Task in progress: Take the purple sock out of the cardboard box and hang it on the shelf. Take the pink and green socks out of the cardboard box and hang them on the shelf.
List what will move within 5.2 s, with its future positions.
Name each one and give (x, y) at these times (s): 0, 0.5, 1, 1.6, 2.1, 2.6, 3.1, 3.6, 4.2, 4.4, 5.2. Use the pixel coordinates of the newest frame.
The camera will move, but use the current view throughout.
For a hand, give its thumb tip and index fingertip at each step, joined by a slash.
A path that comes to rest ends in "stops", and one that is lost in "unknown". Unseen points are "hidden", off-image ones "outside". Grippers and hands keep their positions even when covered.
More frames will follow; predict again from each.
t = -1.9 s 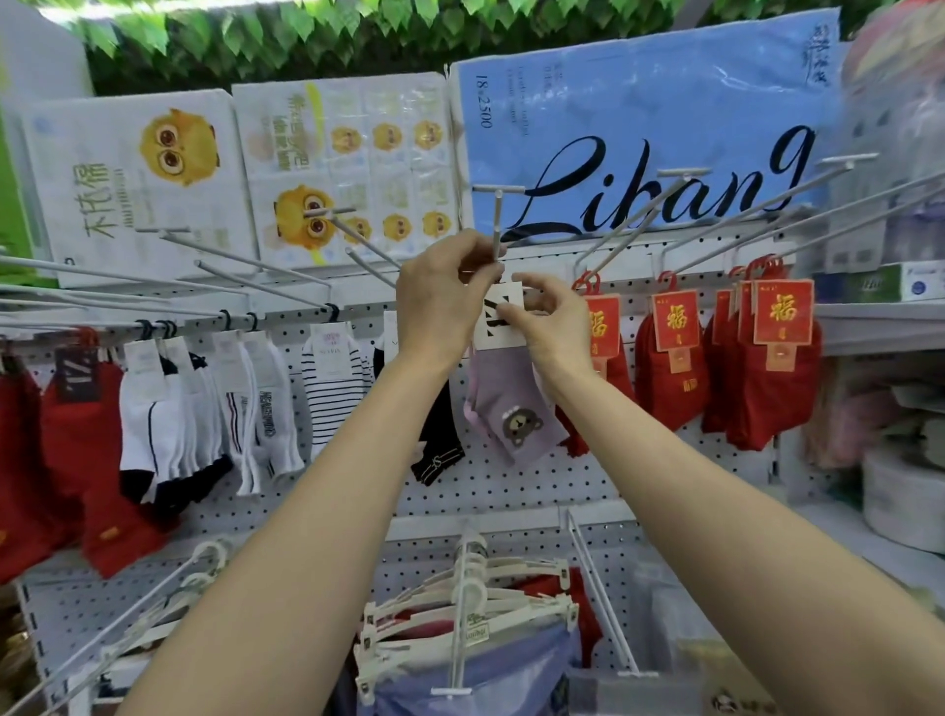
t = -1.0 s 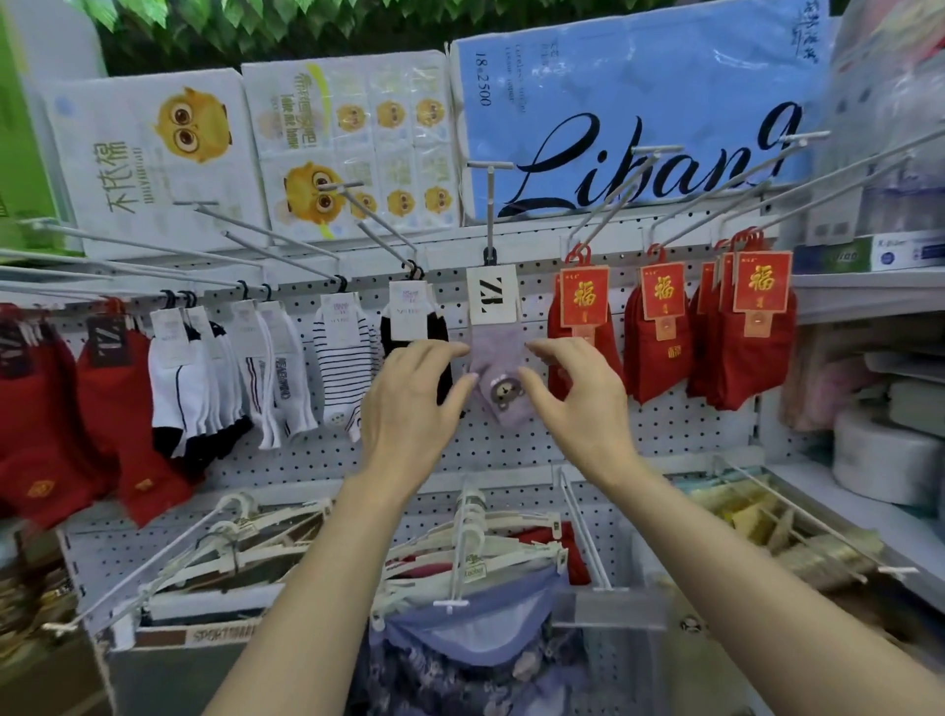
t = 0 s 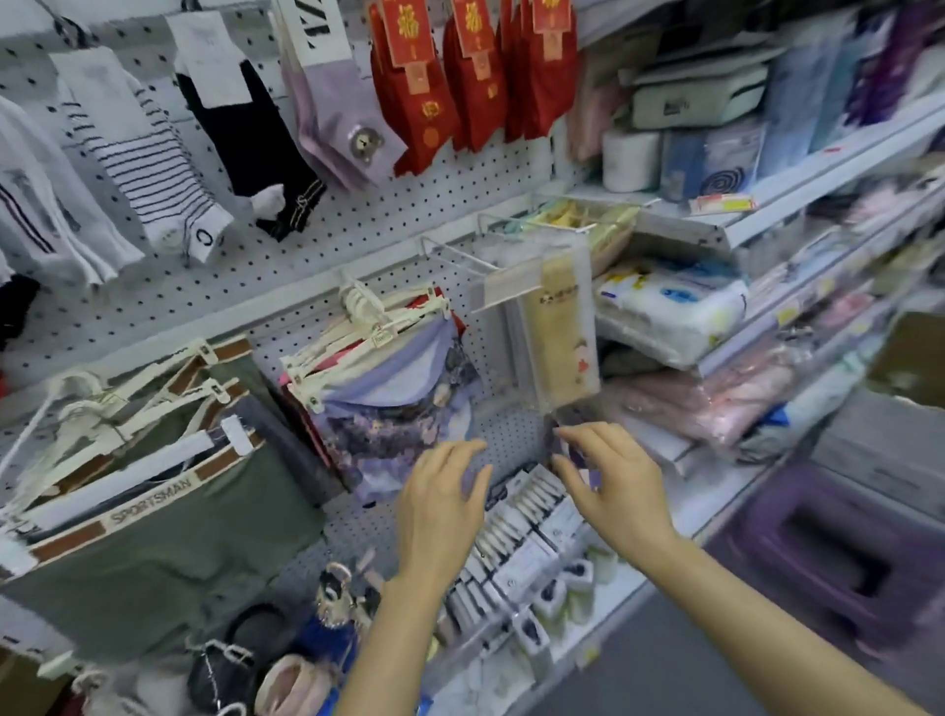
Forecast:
pink bear sock: hidden hidden (918, 435) (918, 435) (918, 435) (918, 435) hidden hidden (914, 446) (918, 451) outside
green bear sock: hidden hidden (880, 404) (880, 404) (880, 404) (897, 421) outside outside outside outside outside
left hand: (486, 465)/(481, 445) (686, 527)/(689, 518) (832, 475)/(833, 470) (918, 381)/(925, 379) (885, 409)/(887, 414) (881, 413)/(879, 411) (935, 419)/outside (931, 415)/(942, 405) (901, 444)/(852, 430) (898, 446)/(859, 436) outside
right hand: (561, 449)/(561, 433) (757, 537)/(751, 527) (889, 519)/(892, 508) outside outside outside outside/(940, 404) outside/(940, 408) outside outside outside

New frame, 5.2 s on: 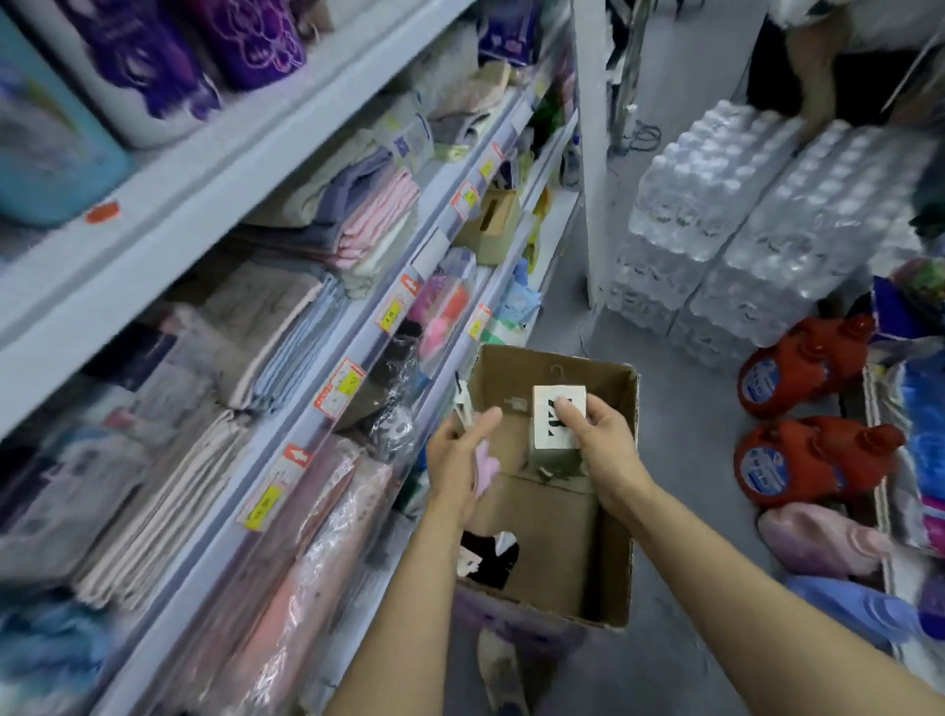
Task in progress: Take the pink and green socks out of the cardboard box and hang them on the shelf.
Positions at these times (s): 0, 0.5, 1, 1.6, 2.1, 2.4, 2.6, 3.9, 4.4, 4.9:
pink bear sock: (481, 464) (364, 587) outside hidden hidden hidden hidden hidden hidden hidden
green bear sock: (557, 452) (469, 560) outside hidden hidden hidden hidden hidden hidden hidden
left hand: (501, 415)/(488, 441) (323, 561)/(265, 548) unknown
right hand: (557, 399)/(550, 400) (451, 493)/(448, 452) outside unknown

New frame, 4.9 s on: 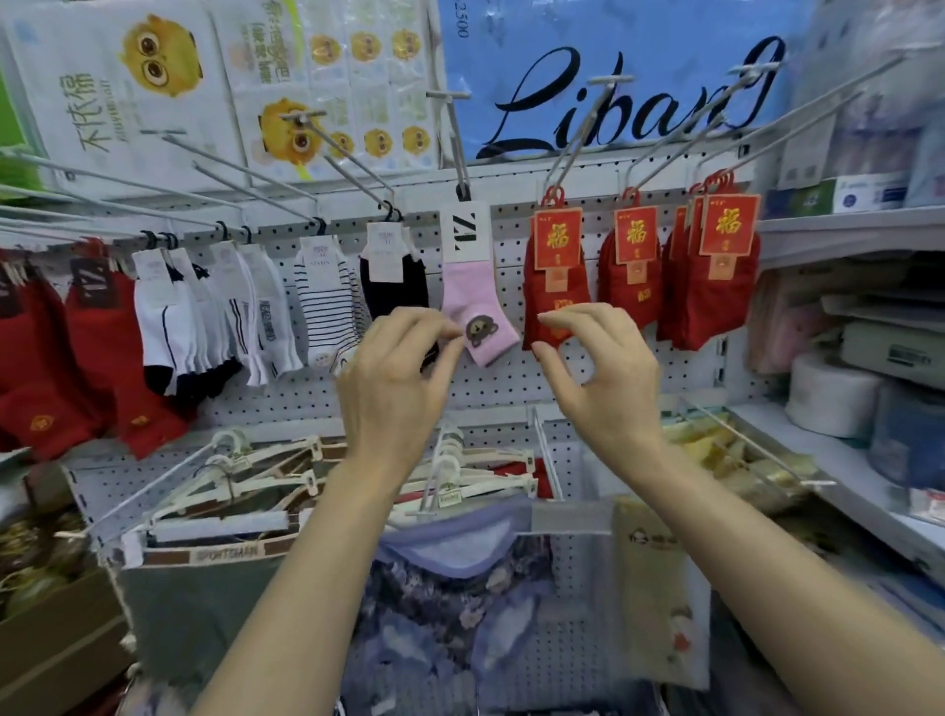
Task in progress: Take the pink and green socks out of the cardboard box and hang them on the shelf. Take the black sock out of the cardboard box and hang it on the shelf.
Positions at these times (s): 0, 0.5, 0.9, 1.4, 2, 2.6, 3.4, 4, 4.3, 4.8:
left hand: (456, 333)/(452, 331) (490, 603)/(486, 582) outside outside outside outside outside outside outside outside
right hand: (545, 335)/(551, 316) (586, 623)/(595, 597) outside outside outside outside outside outside outside outside

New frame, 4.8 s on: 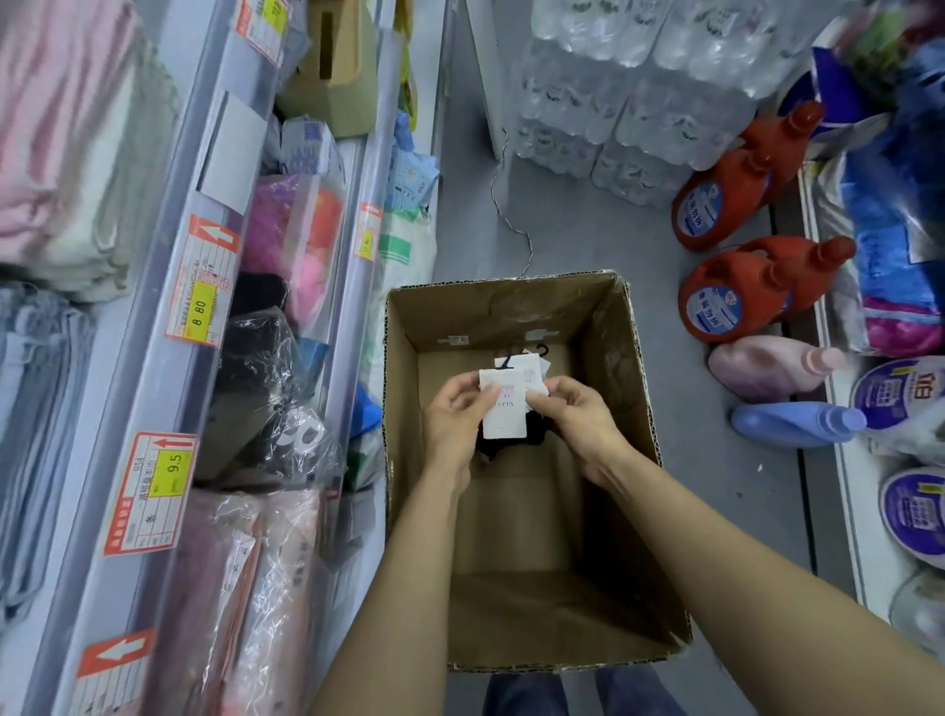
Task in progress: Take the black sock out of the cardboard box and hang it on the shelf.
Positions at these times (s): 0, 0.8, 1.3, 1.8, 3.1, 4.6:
black sock with white heel: (499, 434) (453, 419) (369, 537) outside hidden hidden
black sock with white heel: (532, 425) (522, 426) (595, 694) hidden hidden hidden
left hand: (498, 391)/(491, 381) (446, 421)/(420, 373) outside/(230, 684) unknown
right hand: (525, 397)/(531, 397) (511, 352)/(507, 336) (546, 611)/(548, 573) unknown

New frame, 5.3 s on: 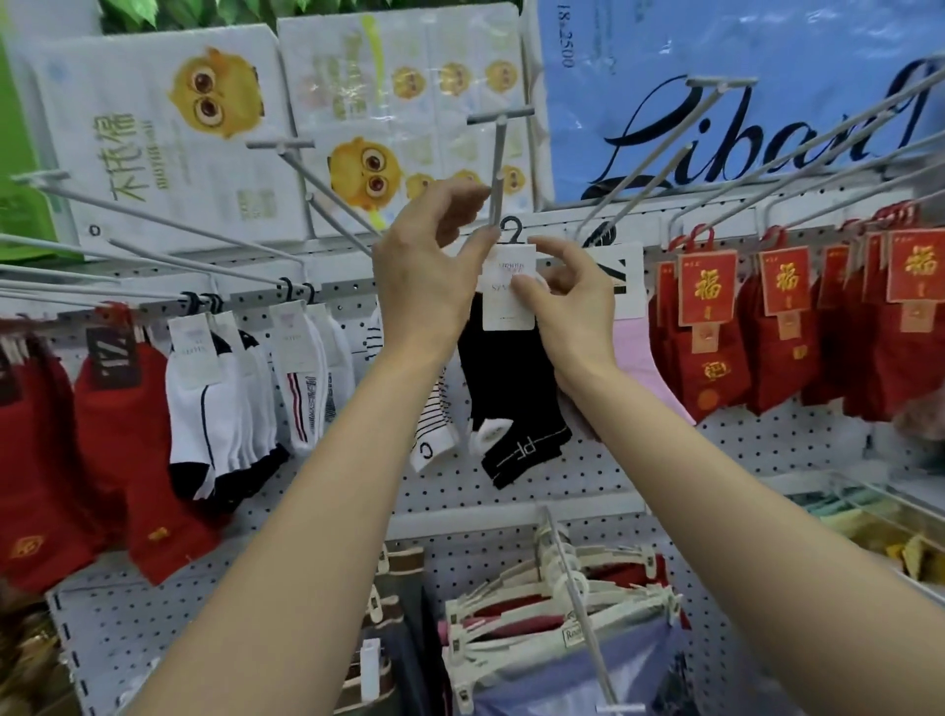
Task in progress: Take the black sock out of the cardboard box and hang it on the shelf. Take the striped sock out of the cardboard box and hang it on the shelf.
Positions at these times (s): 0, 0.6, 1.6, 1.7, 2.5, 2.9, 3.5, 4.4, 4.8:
left hand: (495, 226)/(481, 193) (495, 225)/(491, 217) (453, 574)/(446, 522) (454, 644)/(450, 588) outside unknown
right hand: (516, 281)/(525, 245) (503, 298)/(507, 260) (543, 587)/(551, 531) (544, 675)/(558, 615) outside unknown

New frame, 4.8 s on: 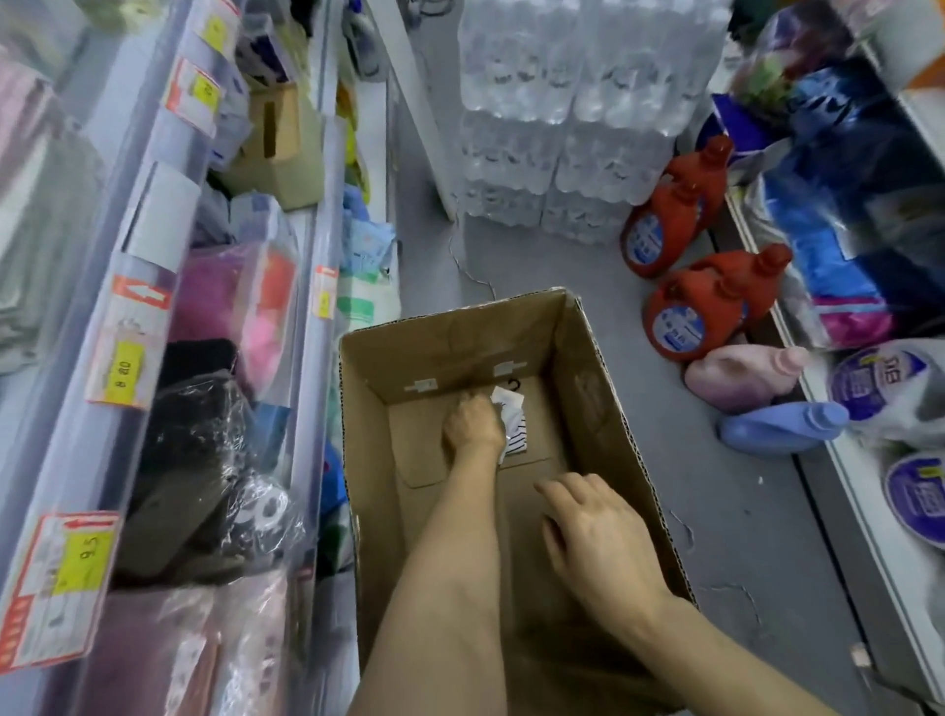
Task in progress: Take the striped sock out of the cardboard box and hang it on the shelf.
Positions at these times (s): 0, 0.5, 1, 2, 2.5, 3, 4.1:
white sock with black stripes: (509, 424) (519, 453) (504, 428) hidden hidden hidden hidden
left hand: (481, 403)/(478, 397) (510, 419)/(507, 422) (475, 390)/(471, 386) unknown
right hand: (552, 531)/(544, 506) (554, 531)/(547, 505) (524, 417)/(537, 370) unknown

